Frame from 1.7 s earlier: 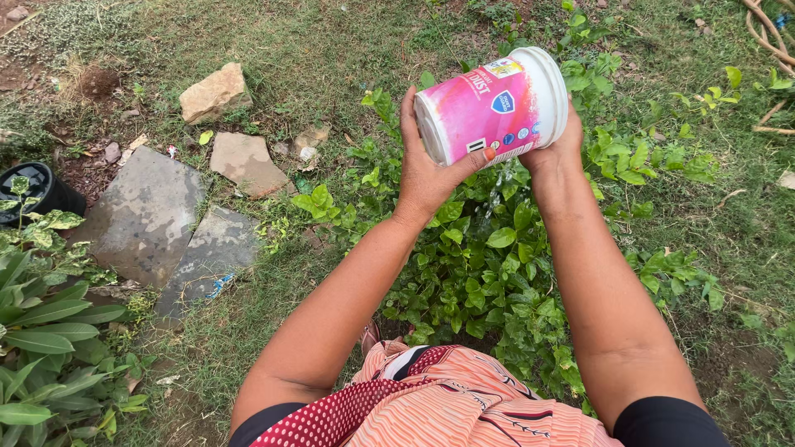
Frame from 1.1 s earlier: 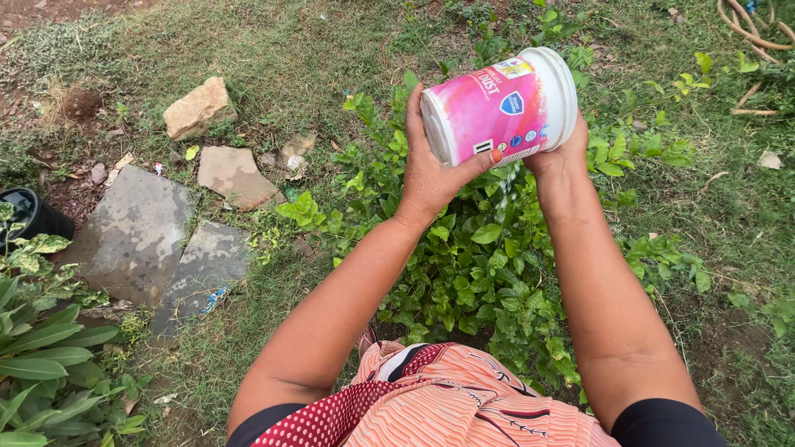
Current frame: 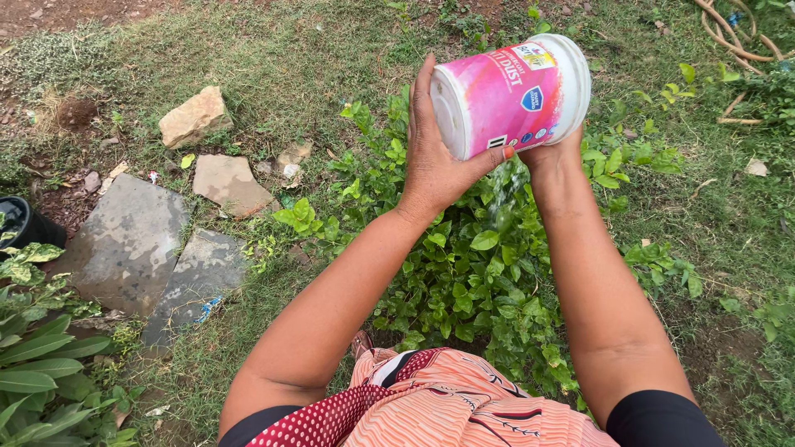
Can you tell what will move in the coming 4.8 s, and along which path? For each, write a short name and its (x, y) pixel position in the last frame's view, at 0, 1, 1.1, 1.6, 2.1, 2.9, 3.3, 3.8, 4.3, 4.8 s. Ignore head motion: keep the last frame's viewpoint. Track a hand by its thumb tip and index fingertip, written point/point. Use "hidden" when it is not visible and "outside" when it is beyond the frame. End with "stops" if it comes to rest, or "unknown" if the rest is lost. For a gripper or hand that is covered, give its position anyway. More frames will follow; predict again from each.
white plastic paint tub with pink label: (511, 99) (541, 125) (548, 129) (550, 149) (598, 174) (494, 255) (345, 268) (207, 286) (230, 216) (149, 164)
left hand: (513, 152)/(424, 57) (537, 186)/(489, 65) (545, 193)/(503, 70) (555, 205)/(522, 95) (606, 224)/(553, 126) (490, 276)/(444, 261) (324, 302)/(288, 281) (182, 336)/(196, 315) (215, 284)/(214, 268) (150, 205)/(155, 202)
right hand: (564, 68)/(538, 52) (563, 95)/(534, 83) (571, 99)/(538, 85) (572, 148)/(556, 144) (621, 184)/(601, 175) (548, 238)/(525, 231) (394, 258)/(383, 243) (251, 278)/(261, 271) (259, 218)/(269, 217) (181, 161)/(189, 159)

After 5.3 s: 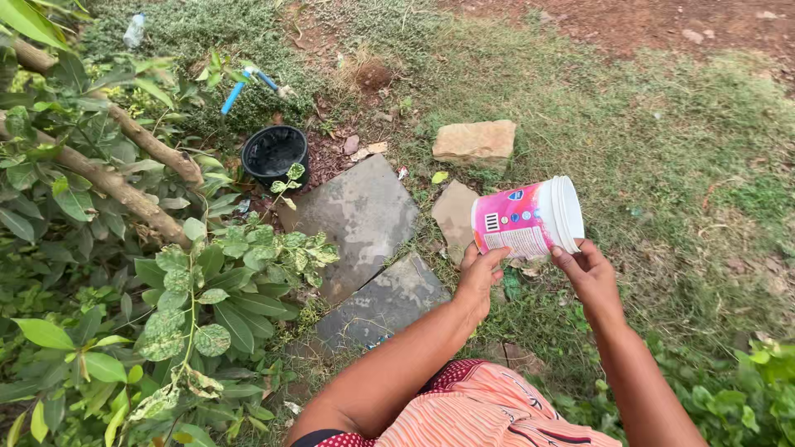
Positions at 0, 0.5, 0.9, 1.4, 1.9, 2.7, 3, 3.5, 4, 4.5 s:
white plastic paint tub with pink label: (528, 221) (422, 117) (357, 79) (328, 107) (278, 147) (291, 163) (282, 145) (293, 99) (341, 51) (418, 23)
left hand: (506, 249)/(495, 239) (414, 145)/(409, 147) (355, 102)/(348, 107) (331, 125)/(324, 129) (274, 149)/(262, 152) (292, 173)/(286, 186) (286, 174)/(283, 186) (272, 115)/(291, 115) (325, 55)/(348, 59) (408, 32)/(429, 41)
right hand: (557, 252)/(560, 244) (452, 130)/(455, 125) (383, 82)/(384, 83) (340, 98)/(350, 103) (291, 145)/(305, 152) (296, 161)/(304, 163) (289, 150)/(289, 147) (301, 90)/(298, 84) (344, 46)/(344, 37) (400, 14)/(417, 0)

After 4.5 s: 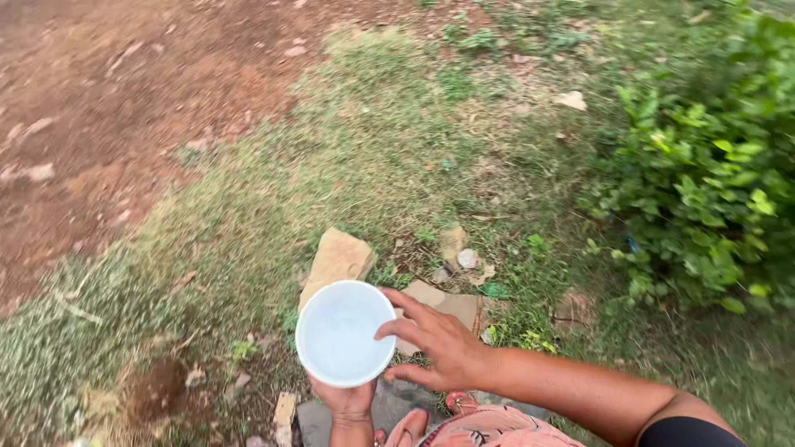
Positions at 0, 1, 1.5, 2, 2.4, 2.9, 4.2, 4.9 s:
white plastic paint tub with pink label: (347, 334) (542, 257) (732, 183) outside outside outside outside outside
left hand: (308, 345)/(328, 314) (504, 251)/(541, 243) (704, 191)/(725, 185) outside outside outside outside outside
right hand: (393, 376)/(382, 338) outside outside outside outside outside outside outside

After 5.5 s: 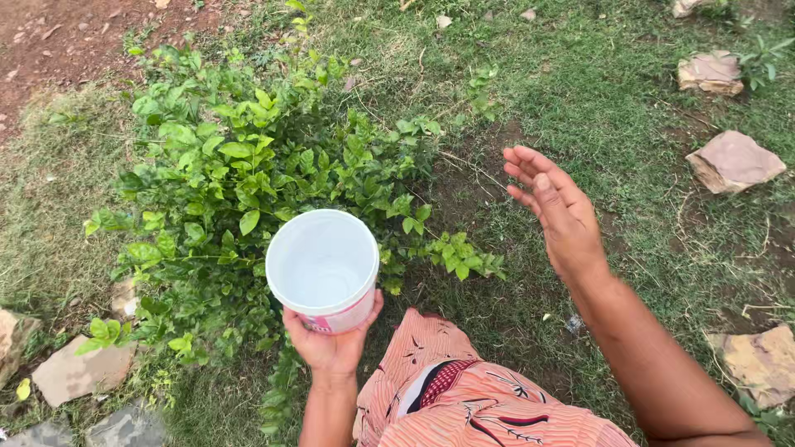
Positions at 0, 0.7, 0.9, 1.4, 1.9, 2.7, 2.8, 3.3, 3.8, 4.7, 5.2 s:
white plastic paint tub with pink label: (323, 272) (259, 236) (255, 218) (220, 138) (201, 109) (193, 116) (191, 119) (173, 112) (165, 120) (157, 131) (159, 136)
left hand: (288, 299)/(318, 262) (208, 264)/(242, 234) (204, 251)/(232, 221) (179, 172)/(203, 149) (165, 139)/(184, 124) (157, 146)/(175, 127) (155, 149)/(175, 134) (132, 140)/(162, 128) (123, 144)/(155, 132) (119, 156)/(155, 146) (122, 162)/(156, 152)
right hand: (541, 177)/(519, 150) (302, 150)/(283, 149) (269, 128)/(245, 136) (236, 60)/(220, 73) (211, 46)/(194, 61) (197, 58)/(183, 73) (197, 58)/(183, 71) (206, 54)/(196, 65) (201, 66)/(191, 76) (185, 76)/(173, 88) (187, 83)/(169, 94)

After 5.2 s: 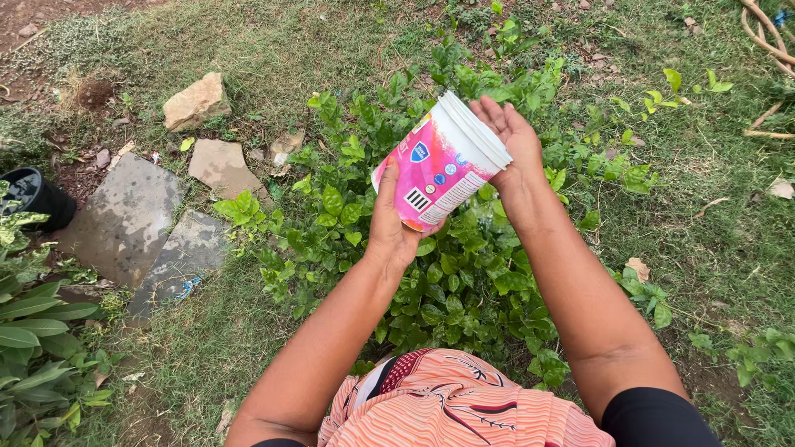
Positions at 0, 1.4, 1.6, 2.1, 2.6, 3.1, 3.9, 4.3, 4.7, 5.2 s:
white plastic paint tub with pink label: (441, 163) (426, 159) (426, 159) (423, 158) (417, 160) (407, 162) (415, 156) (414, 151) (417, 147) (426, 144)
left hand: (389, 165)/(421, 166) (378, 157)/(414, 162) (377, 160)/(409, 161) (375, 159)/(404, 161) (369, 162)/(399, 162) (361, 166)/(390, 166) (363, 158)/(396, 160) (366, 153)/(395, 156) (369, 148)/(397, 151) (378, 145)/(400, 145)
right hand: (509, 107)/(483, 100) (491, 103)/(466, 99) (489, 104)/(466, 100) (489, 106)/(467, 101) (481, 108)/(457, 101) (471, 109)/(450, 104) (483, 100)/(460, 102) (483, 98)/(456, 100) (485, 97)/(456, 100) (494, 96)/(468, 100)

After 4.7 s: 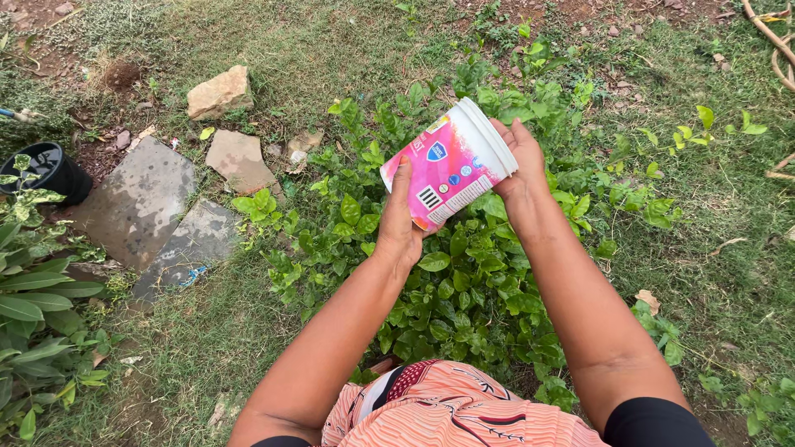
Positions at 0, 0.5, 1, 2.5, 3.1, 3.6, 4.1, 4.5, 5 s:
white plastic paint tub with pink label: (448, 165) (458, 163) (463, 164) (468, 162) (453, 160) (449, 159) (446, 153) stops
left hand: (401, 162)/(427, 167) (411, 160)/(431, 161) (418, 162)/(425, 160) (430, 161)/(405, 156) (413, 163)/(395, 161) (410, 161)/(392, 153) (405, 154)/(380, 149) (408, 154)/(374, 149) (412, 163)/(374, 147)
right hand: (518, 119)/(487, 119) (526, 119)/(499, 120) (529, 118)/(499, 117) (531, 124)/(501, 121) (516, 116)/(490, 107) (513, 114)/(482, 112) (516, 107)/(484, 100) (508, 111)/(477, 109) (507, 114)/(478, 111)

